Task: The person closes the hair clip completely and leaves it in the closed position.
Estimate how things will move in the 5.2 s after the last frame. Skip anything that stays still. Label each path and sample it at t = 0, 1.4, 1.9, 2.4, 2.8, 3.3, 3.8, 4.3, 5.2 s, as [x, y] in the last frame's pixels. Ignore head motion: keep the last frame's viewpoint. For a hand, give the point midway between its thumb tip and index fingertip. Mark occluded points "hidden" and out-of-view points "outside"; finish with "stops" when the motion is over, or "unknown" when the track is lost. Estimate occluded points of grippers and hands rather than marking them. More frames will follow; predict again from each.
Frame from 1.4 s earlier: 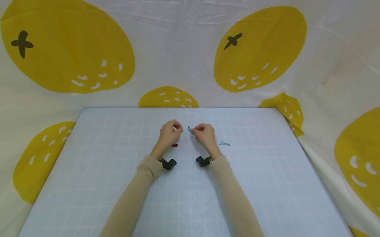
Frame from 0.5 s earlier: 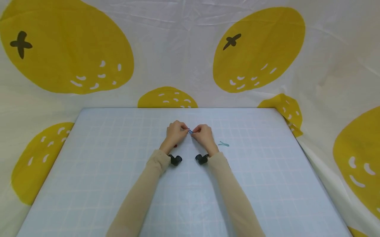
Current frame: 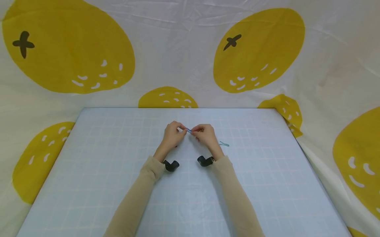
blue snap hair clip: [189, 130] [183, 153] stops
left hand: [186, 131] [180, 152] [179, 154] [180, 156] [179, 157] [178, 157] [177, 158] [177, 158] [177, 155]
right hand: [191, 133] [186, 152] [184, 155] stops

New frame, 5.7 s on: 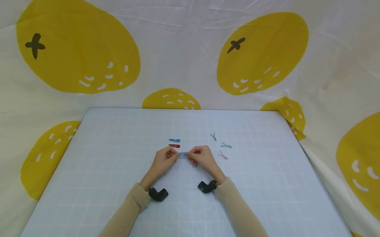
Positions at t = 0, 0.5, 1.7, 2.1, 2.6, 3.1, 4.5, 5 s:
blue snap hair clip: [182, 154] [177, 153] [174, 152] stops
left hand: [176, 156] [172, 154] [168, 153] [169, 153] [170, 153] [170, 150] [209, 132] [214, 133]
right hand: [186, 156] [180, 153] [178, 154] [178, 153] [178, 154] [180, 147] [219, 133] [216, 137]

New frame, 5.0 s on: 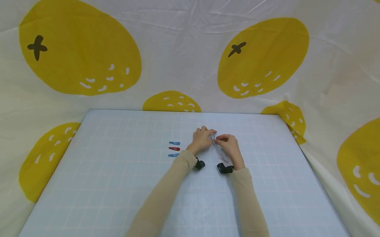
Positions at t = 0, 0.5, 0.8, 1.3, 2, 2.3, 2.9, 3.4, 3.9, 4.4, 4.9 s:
blue snap hair clip: [213, 139] [213, 140] [214, 141] [216, 138] [211, 138] [206, 145] [199, 156] [196, 163] stops
left hand: [214, 136] [213, 140] [214, 141] [215, 139] [210, 139] [206, 144] [196, 156] [194, 164] [193, 164] stops
right hand: [216, 140] [217, 142] [217, 142] [219, 138] [213, 139] [207, 145] [199, 157] [197, 164] stops

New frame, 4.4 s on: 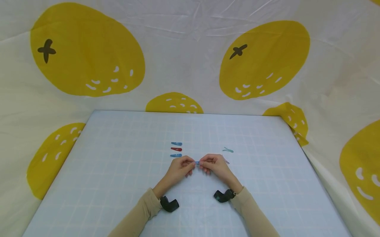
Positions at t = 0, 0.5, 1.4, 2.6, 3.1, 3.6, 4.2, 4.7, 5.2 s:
blue snap hair clip: [197, 163] [196, 163] [196, 164] [195, 161] [195, 160] [195, 157] [193, 150] [193, 143] [192, 141]
left hand: [195, 165] [193, 166] [193, 168] [192, 164] [191, 162] [192, 158] [190, 151] [189, 144] [188, 141]
right hand: [199, 165] [198, 166] [199, 167] [198, 165] [198, 165] [198, 161] [197, 153] [196, 145] [195, 142]

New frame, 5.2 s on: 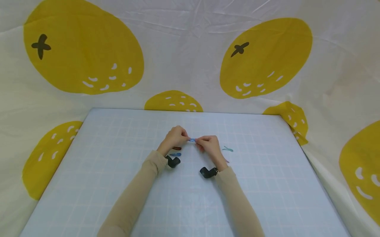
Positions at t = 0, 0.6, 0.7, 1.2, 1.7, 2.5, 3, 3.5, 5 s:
left hand: [188, 141] [187, 143] [187, 143] [187, 143] [187, 142] [193, 137] [210, 142] [223, 147] [225, 147]
right hand: [195, 141] [195, 144] [195, 144] [194, 144] [195, 143] [200, 137] [217, 135] [233, 139] [230, 148]

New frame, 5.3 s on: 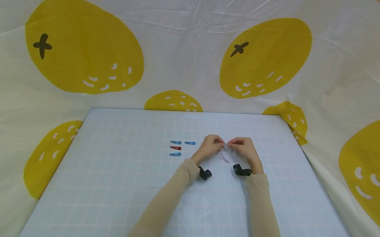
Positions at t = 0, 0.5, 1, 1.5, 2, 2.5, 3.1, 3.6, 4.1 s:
mint green snap hair clip: [226, 145] [222, 143] [211, 146] [199, 152] [193, 157] [191, 159] stops
left hand: [224, 145] [220, 144] [209, 147] [197, 153] [190, 157] [188, 160] stops
right hand: [229, 145] [224, 144] [213, 147] [201, 154] [194, 158] [192, 161] stops

